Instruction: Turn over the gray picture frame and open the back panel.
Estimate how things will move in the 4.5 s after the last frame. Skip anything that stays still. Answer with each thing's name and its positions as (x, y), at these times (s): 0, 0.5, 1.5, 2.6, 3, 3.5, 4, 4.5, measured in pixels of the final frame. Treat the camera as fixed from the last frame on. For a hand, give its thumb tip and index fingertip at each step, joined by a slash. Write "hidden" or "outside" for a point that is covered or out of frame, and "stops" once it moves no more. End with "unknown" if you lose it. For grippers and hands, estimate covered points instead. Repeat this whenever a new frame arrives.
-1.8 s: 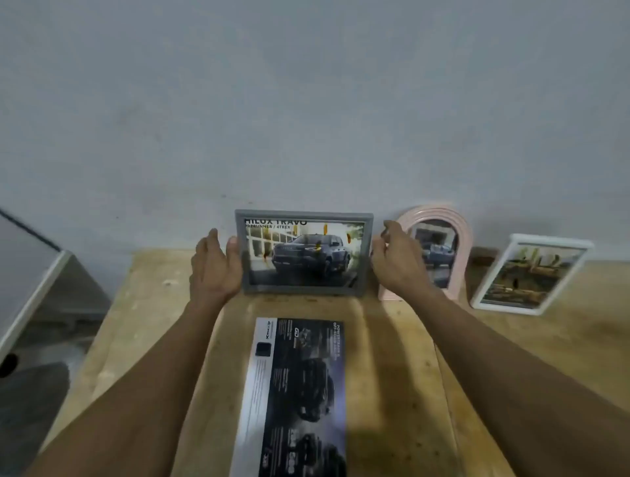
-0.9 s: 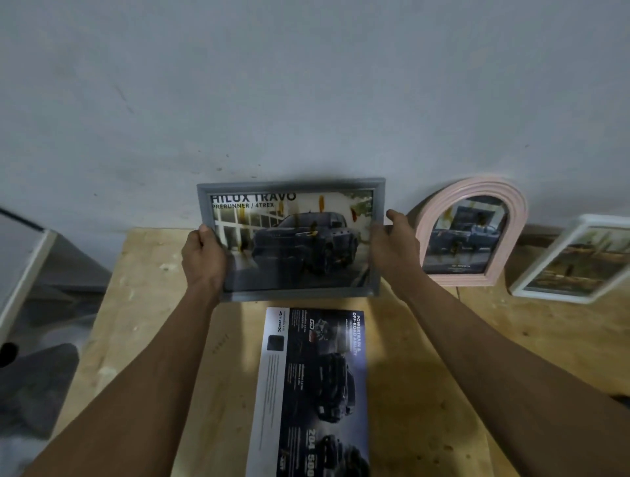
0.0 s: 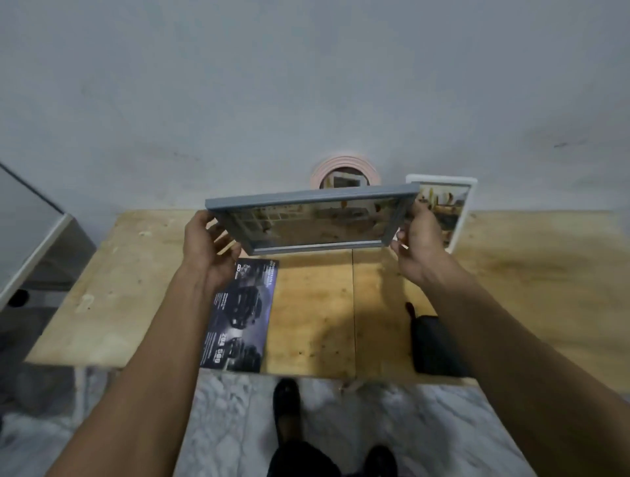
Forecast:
gray picture frame: (313, 220) (322, 295) (332, 324) stops
stained brown back panel: hidden (323, 292) (332, 322) (333, 322) (334, 322) (333, 322) (337, 322) (338, 321)
left hand: (222, 214)/(233, 219) (248, 305)/(253, 289) (275, 336)/(271, 323) (313, 353)/(296, 311) stops
right hand: (407, 205)/(391, 206) (403, 312)/(392, 298) (388, 323)/(393, 320) (389, 329)/(400, 338) (364, 319)/(369, 315) (389, 327)/(402, 340) (391, 331)/(396, 334) (385, 328)/(398, 332)

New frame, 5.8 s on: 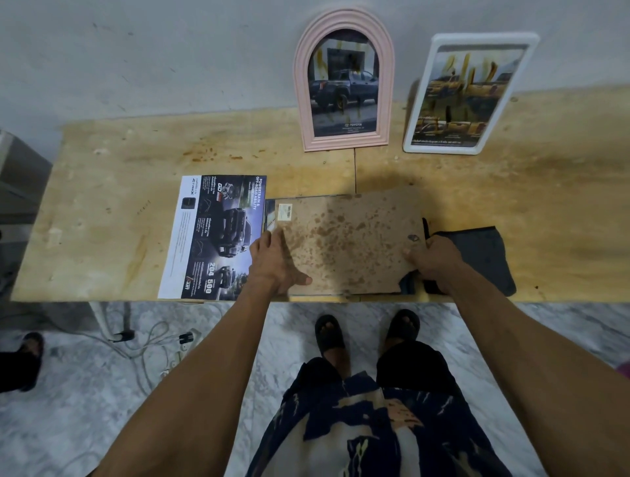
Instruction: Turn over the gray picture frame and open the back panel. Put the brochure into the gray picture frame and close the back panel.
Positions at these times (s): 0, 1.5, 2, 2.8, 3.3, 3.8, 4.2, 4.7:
stained brown back panel: (349, 242) (365, 241) (385, 241) (424, 222) (510, 206) (501, 209) (509, 206) (496, 208)
left hand: (312, 279)/(275, 230) (291, 251)/(284, 248) (285, 260)/(282, 248) (379, 228)/(363, 216) (480, 209)/(444, 200) (466, 221)/(461, 216) (470, 208)/(452, 207) (324, 241)/(306, 235)
right hand: (404, 249)/(416, 254) (425, 251)/(428, 244) (453, 246)/(452, 236) (505, 232)/(507, 225) (583, 207)/(601, 201) (566, 211)/(579, 206) (559, 202)/(580, 190) (409, 224)/(410, 218)

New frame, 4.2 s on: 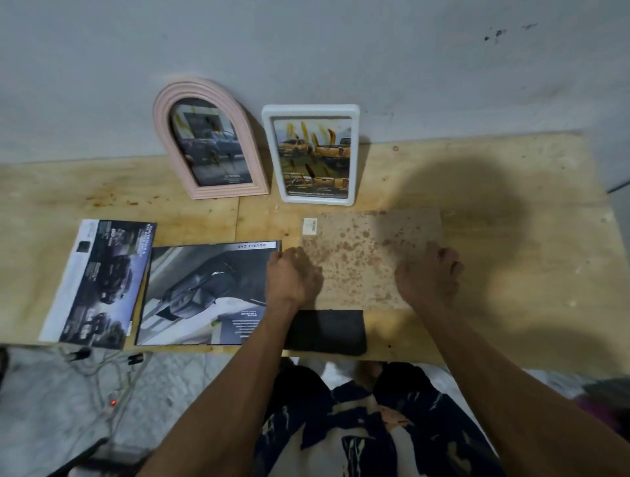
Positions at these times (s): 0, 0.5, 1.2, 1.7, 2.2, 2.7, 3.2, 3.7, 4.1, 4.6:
stained brown back panel: (372, 260) (358, 261) stops
Hilux Travo brochure page: (210, 292) (210, 292) (213, 292) (209, 291) (211, 289) (212, 294) (183, 299) (93, 302) (51, 310) outside
left hand: (316, 267)/(304, 265) (182, 296)/(170, 287) (170, 291)/(153, 278) (168, 292)/(149, 272) (164, 289)/(146, 271) (157, 281)/(151, 288) (115, 287)/(112, 287) (23, 347)/(26, 347) outside outside
right hand: (406, 262)/(431, 248) (253, 283)/(263, 274) (236, 302)/(264, 278) (226, 297)/(251, 279) (223, 289)/(243, 275) (230, 291)/(240, 282) (205, 295)/(223, 283) (111, 326)/(117, 317) (70, 317)/(76, 309) (9, 282)/(17, 274)

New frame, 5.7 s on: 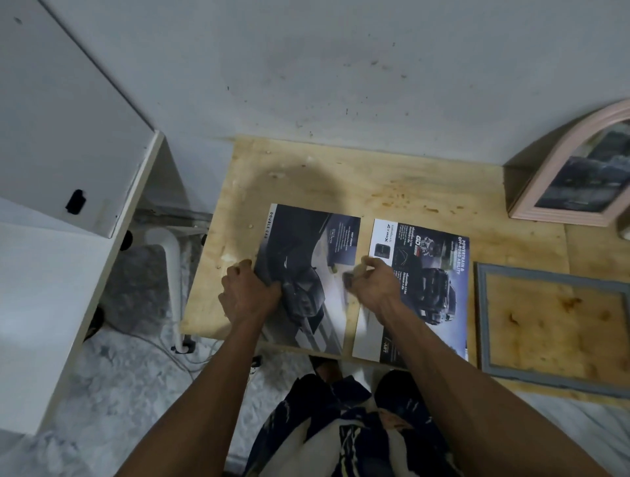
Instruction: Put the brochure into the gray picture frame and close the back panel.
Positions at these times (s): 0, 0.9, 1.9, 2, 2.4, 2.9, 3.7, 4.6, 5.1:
purple car brochure with white strip: (415, 293) (415, 296) (469, 250) (480, 245) (546, 277) (541, 327) (551, 328) (539, 325) (552, 329)
left hand: (278, 281)/(250, 267) (379, 298)/(362, 290) (415, 252)/(407, 247) (439, 265)/(437, 258) (494, 295)/(490, 272) (505, 337)/(479, 315) (528, 346)/(495, 320) (525, 360)/(485, 307) (574, 335)/(523, 305)
right hand: (352, 273)/(362, 264) (440, 305)/(459, 291) (504, 285)/(514, 280) (503, 285)/(512, 277) outside/(619, 304) (626, 357)/(626, 348) outside (605, 361)/(614, 323) outside

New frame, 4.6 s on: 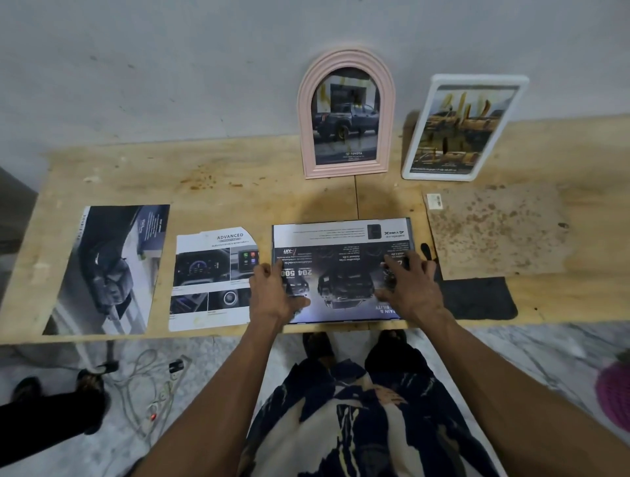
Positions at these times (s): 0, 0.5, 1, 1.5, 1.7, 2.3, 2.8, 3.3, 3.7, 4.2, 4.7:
stained brown back panel: (497, 230) (497, 230) (497, 230) (503, 230) (506, 229) (451, 242) (368, 270) (384, 265) (377, 267) (358, 268) (348, 270)
left hand: (310, 304)/(281, 264) (329, 270)/(296, 254) (461, 237)/(430, 224) (478, 232)/(459, 232) (476, 226)/(468, 229) (418, 227)/(381, 229) (317, 257)/(293, 265) (277, 287)/(277, 282) (283, 281)/(274, 278) (282, 281)/(271, 279) (275, 280)/(275, 279)
right hand: (376, 290)/(388, 254) (401, 266)/(411, 248) (530, 245)/(536, 229) (564, 225)/(571, 213) (561, 222)/(572, 214) (505, 212)/(512, 218) (407, 248)/(437, 228) (416, 245)/(458, 222) (409, 249)/(452, 225) (391, 252)/(424, 234) (380, 253)/(419, 236)

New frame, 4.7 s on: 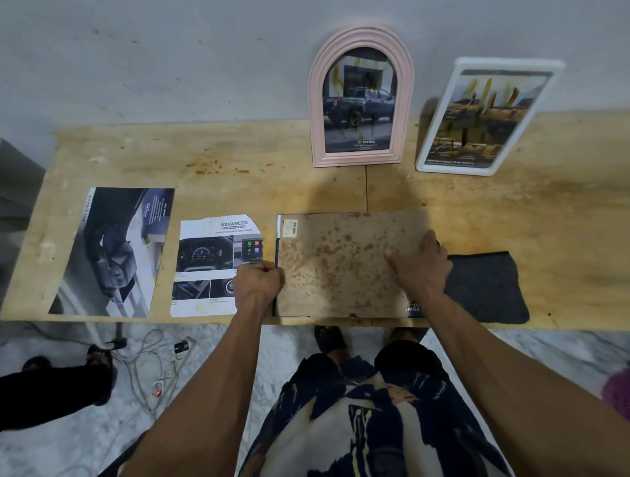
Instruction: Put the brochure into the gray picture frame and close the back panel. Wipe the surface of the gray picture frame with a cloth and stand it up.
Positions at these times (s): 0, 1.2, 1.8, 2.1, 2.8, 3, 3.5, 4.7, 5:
gray picture frame: (349, 265) (349, 265) (349, 265) (349, 265) (349, 265) (350, 265) (351, 257) (346, 205) (341, 241)
purple car brochure with white strip: hidden hidden hidden hidden hidden hidden hidden (346, 205) (341, 241)
left hand: (278, 271)/(278, 270) (346, 287)/(319, 241) (340, 307)/(316, 236) (341, 307)/(315, 237) (331, 305)/(280, 264) (328, 295)/(276, 269) (287, 260)/(276, 260) (251, 212)/(251, 188) (258, 252)/(258, 242)
right hand: (388, 249)/(430, 232) (358, 273)/(382, 228) (381, 302)/(385, 248) (383, 305)/(384, 269) (391, 312)/(391, 278) (399, 298)/(404, 266) (419, 254)/(425, 244) (434, 183)/(429, 201) (415, 241)/(424, 219)

